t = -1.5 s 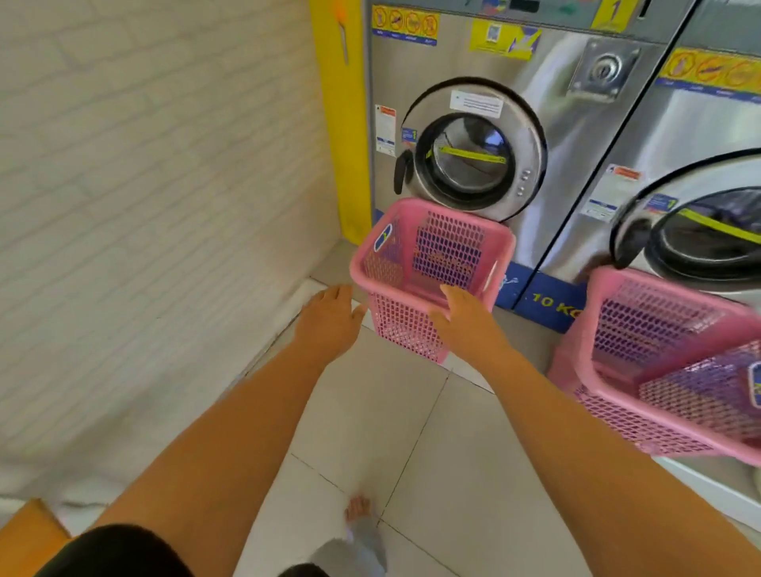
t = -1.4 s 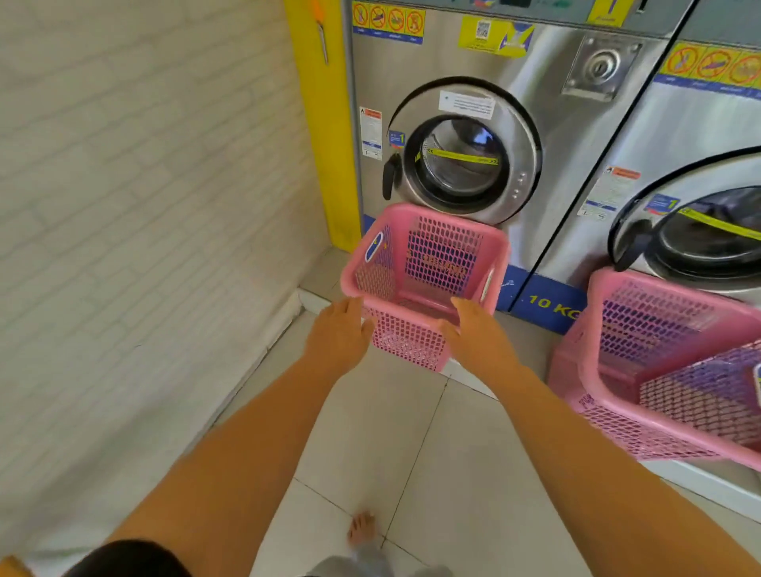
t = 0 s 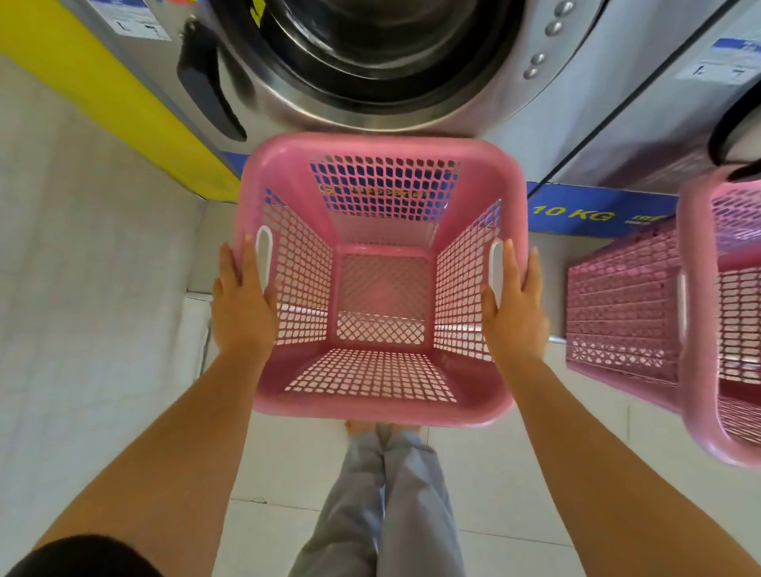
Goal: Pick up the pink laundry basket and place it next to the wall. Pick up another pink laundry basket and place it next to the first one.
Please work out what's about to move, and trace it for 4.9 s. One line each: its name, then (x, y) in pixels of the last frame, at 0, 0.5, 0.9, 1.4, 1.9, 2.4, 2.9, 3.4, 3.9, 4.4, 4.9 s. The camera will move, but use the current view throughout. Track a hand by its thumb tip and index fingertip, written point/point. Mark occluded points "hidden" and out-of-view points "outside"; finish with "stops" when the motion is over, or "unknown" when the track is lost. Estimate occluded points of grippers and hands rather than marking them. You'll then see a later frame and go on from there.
pink square laundry basket: (383, 281) (381, 288) (345, 310) (245, 470) outside outside outside outside (247, 553) stops
left hand: (271, 283)/(244, 241) (251, 283)/(239, 235) (162, 354)/(131, 304) outside outside outside outside outside outside outside outside
right hand: (489, 288)/(509, 243) (500, 299)/(509, 252) (486, 304)/(489, 242) (347, 418)/(302, 362) outside outside outside outside outside outside outside

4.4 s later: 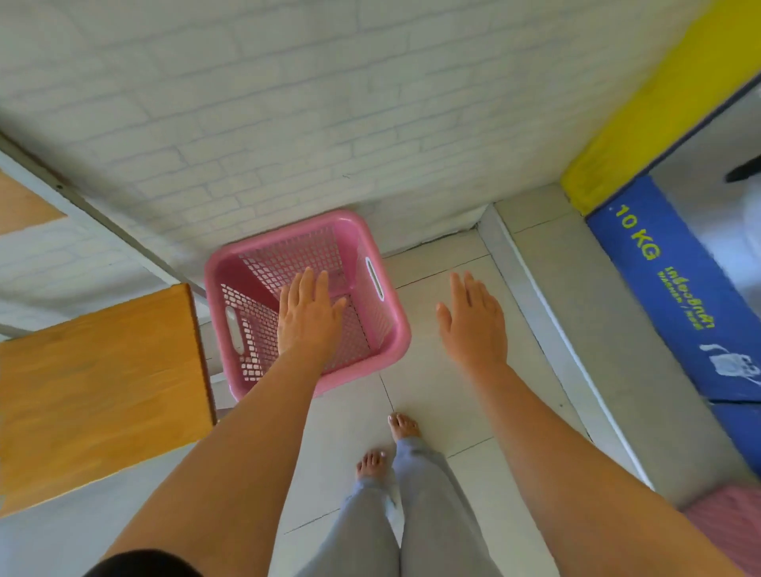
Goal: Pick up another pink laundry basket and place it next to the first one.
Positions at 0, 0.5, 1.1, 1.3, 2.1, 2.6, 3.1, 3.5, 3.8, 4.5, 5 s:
pink square laundry basket: (725, 523) (725, 523) (725, 523) (725, 523) (725, 523) outside outside outside outside (489, 344) (334, 298)
left hand: (339, 295)/(319, 268) (573, 405)/(561, 360) outside outside outside outside outside outside outside outside (137, 497)/(44, 469)
right hand: (442, 305)/(457, 273) (709, 520)/(742, 499) outside outside outside outside outside outside outside outside (557, 295)/(578, 231)

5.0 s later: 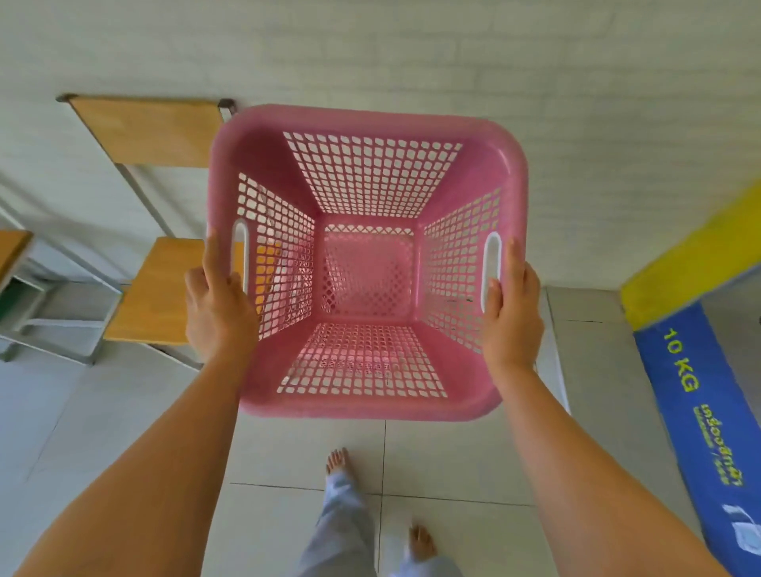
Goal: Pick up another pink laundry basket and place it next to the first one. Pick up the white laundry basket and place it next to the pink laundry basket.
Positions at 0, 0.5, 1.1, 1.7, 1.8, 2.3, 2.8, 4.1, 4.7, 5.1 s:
pink square laundry basket: (369, 262) (351, 280) (357, 306) stops
left hand: (229, 276)/(207, 235) (256, 244)/(250, 217) (283, 280)/(281, 254) (317, 282)/(309, 266) (321, 285)/(315, 267) (392, 376)/(400, 350) outside unknown
right hand: (498, 281)/(517, 239) (424, 252)/(430, 224) (416, 283)/(422, 260) (404, 297)/(422, 280) (410, 304)/(431, 287) (495, 489)/(537, 484) outside unknown

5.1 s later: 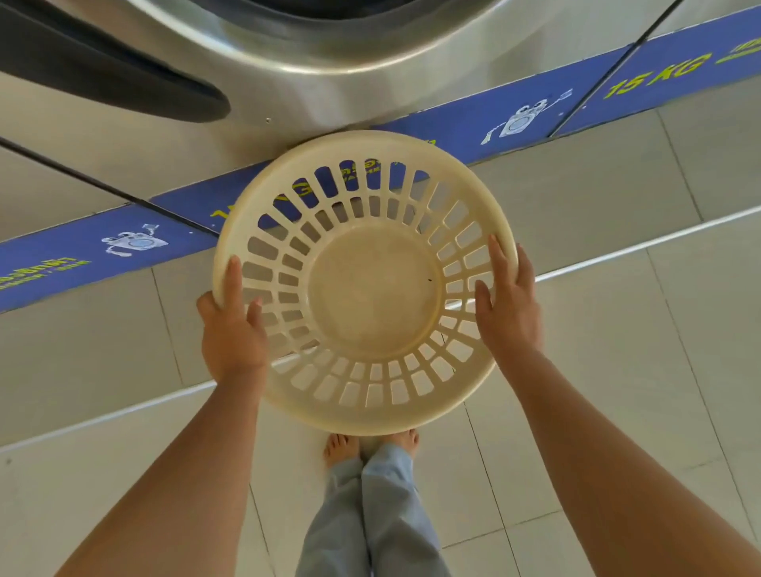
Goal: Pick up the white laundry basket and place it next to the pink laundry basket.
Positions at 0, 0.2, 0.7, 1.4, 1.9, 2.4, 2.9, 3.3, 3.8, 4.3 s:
round white laundry basket: (369, 283) (369, 285) (316, 369) outside outside outside outside outside outside outside
left hand: (255, 299)/(227, 258) (242, 310)/(229, 265) (123, 421)/(89, 362) outside unknown
right hand: (482, 281)/(497, 235) (501, 290)/(497, 240) (496, 344)/(486, 270) outside outside outside outside outside outside outside

